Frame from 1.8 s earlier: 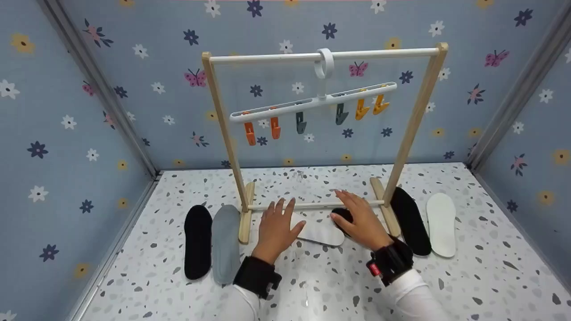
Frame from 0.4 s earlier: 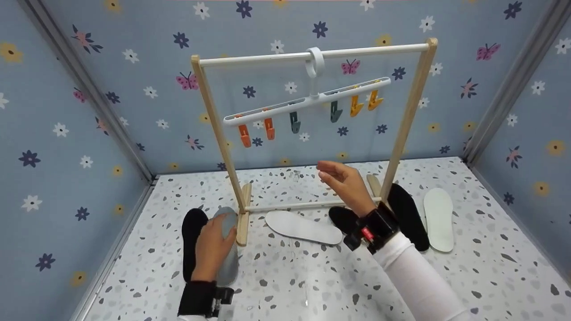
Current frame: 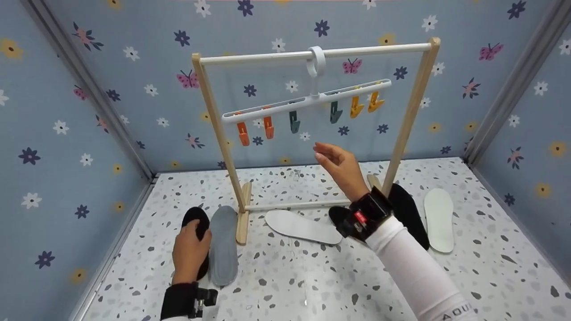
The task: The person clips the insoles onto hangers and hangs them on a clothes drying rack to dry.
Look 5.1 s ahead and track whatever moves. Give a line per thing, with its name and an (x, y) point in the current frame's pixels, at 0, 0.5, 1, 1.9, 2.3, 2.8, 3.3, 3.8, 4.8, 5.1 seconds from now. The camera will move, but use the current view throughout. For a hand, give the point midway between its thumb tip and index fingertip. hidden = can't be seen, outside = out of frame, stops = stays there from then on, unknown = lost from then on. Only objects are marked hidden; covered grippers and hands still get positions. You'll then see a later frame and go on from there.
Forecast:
black insole: (198, 239) (198, 239) (197, 242) (196, 242) (192, 240) (191, 221) (227, 210) (262, 201) (285, 186) (285, 184)
left hand: (198, 220) (178, 230) (176, 238) (178, 237) (174, 235) (173, 215) (208, 202) (245, 194) (267, 182) (268, 180)
right hand: (309, 145) (300, 129) (296, 122) (288, 113) stops

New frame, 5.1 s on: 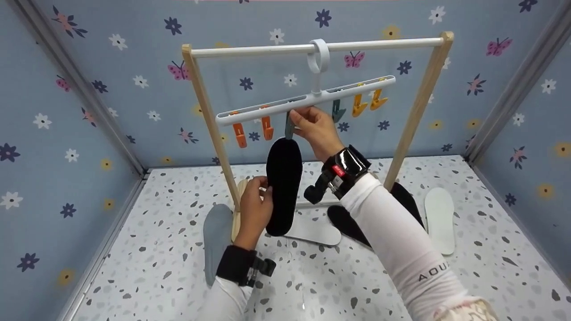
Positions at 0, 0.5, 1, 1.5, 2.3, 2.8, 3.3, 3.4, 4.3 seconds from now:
black insole: (284, 186) (284, 187) (286, 183) (285, 180) (285, 170) (290, 170) (294, 169) (294, 169) (294, 177)
left hand: (265, 180) (265, 180) (268, 177) (268, 174) (262, 182) (252, 188) (232, 196) (226, 198) (198, 221)
right hand: (284, 110) (285, 110) (285, 110) (283, 109) (283, 110) (286, 111) (289, 113) (290, 112) (302, 112)

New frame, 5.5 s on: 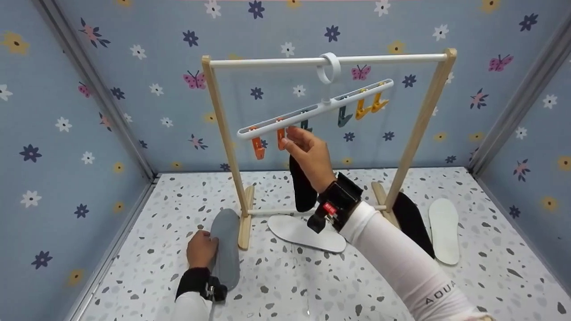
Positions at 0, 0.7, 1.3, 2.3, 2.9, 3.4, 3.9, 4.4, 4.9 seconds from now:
gray insole: (226, 249) (219, 249) (230, 243) (278, 231) (284, 220) (285, 216) (283, 212) (284, 209) (285, 204)
left hand: (206, 233) (201, 231) (210, 221) (256, 214) (261, 205) (262, 202) (262, 199) (262, 197) (264, 193)

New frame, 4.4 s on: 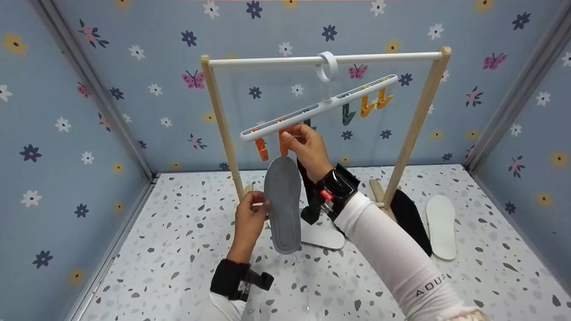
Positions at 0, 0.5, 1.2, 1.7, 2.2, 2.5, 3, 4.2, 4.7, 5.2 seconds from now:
gray insole: (284, 205) (285, 200) (284, 195) (281, 183) (279, 183) (282, 181) (285, 173) stops
left hand: (262, 194) (263, 191) (263, 190) (261, 195) (259, 202) (258, 207) (258, 213) (269, 223) (270, 220) (264, 218)
right hand: (276, 130) (277, 130) (277, 130) (275, 130) (277, 129) (281, 133) (302, 139) (318, 165) (320, 170) (316, 172)

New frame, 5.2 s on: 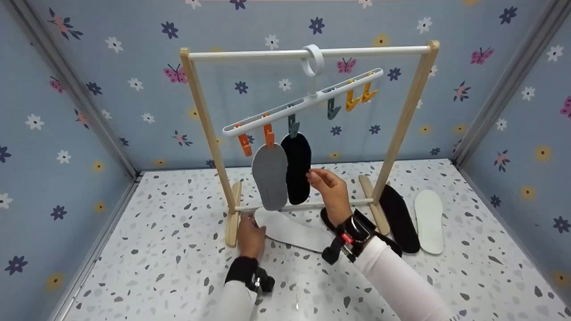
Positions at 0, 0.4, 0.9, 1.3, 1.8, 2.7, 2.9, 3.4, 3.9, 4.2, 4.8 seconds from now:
white insole: (293, 231) (278, 228) (268, 229) (256, 230) (253, 232) (247, 229) (249, 227) (251, 221) (251, 218) (250, 214) (250, 209)
left hand: (252, 216) (237, 214) (227, 212) (223, 206) (224, 207) (231, 197) (232, 195) (235, 187) (234, 182) (234, 176) (234, 171)
right hand: (304, 169) (300, 168) (275, 160) (252, 148) (238, 140) (232, 128) (232, 129) (233, 135) (237, 137) stops

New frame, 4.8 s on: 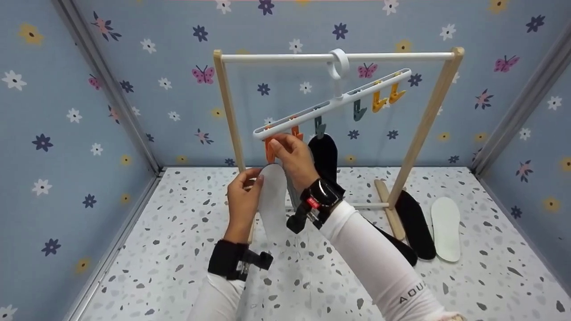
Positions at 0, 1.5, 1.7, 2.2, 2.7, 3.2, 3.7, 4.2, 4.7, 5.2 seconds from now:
white insole: (273, 203) (274, 195) (272, 190) (264, 187) (266, 185) (273, 169) stops
left hand: (256, 168) (255, 168) (250, 172) (242, 188) (247, 201) (257, 214) (270, 220) (270, 225) (269, 230) (271, 232)
right hand: (264, 136) (266, 140) (266, 139) (261, 137) (265, 143) (263, 151) (277, 170) (305, 192) (340, 201) (364, 224)

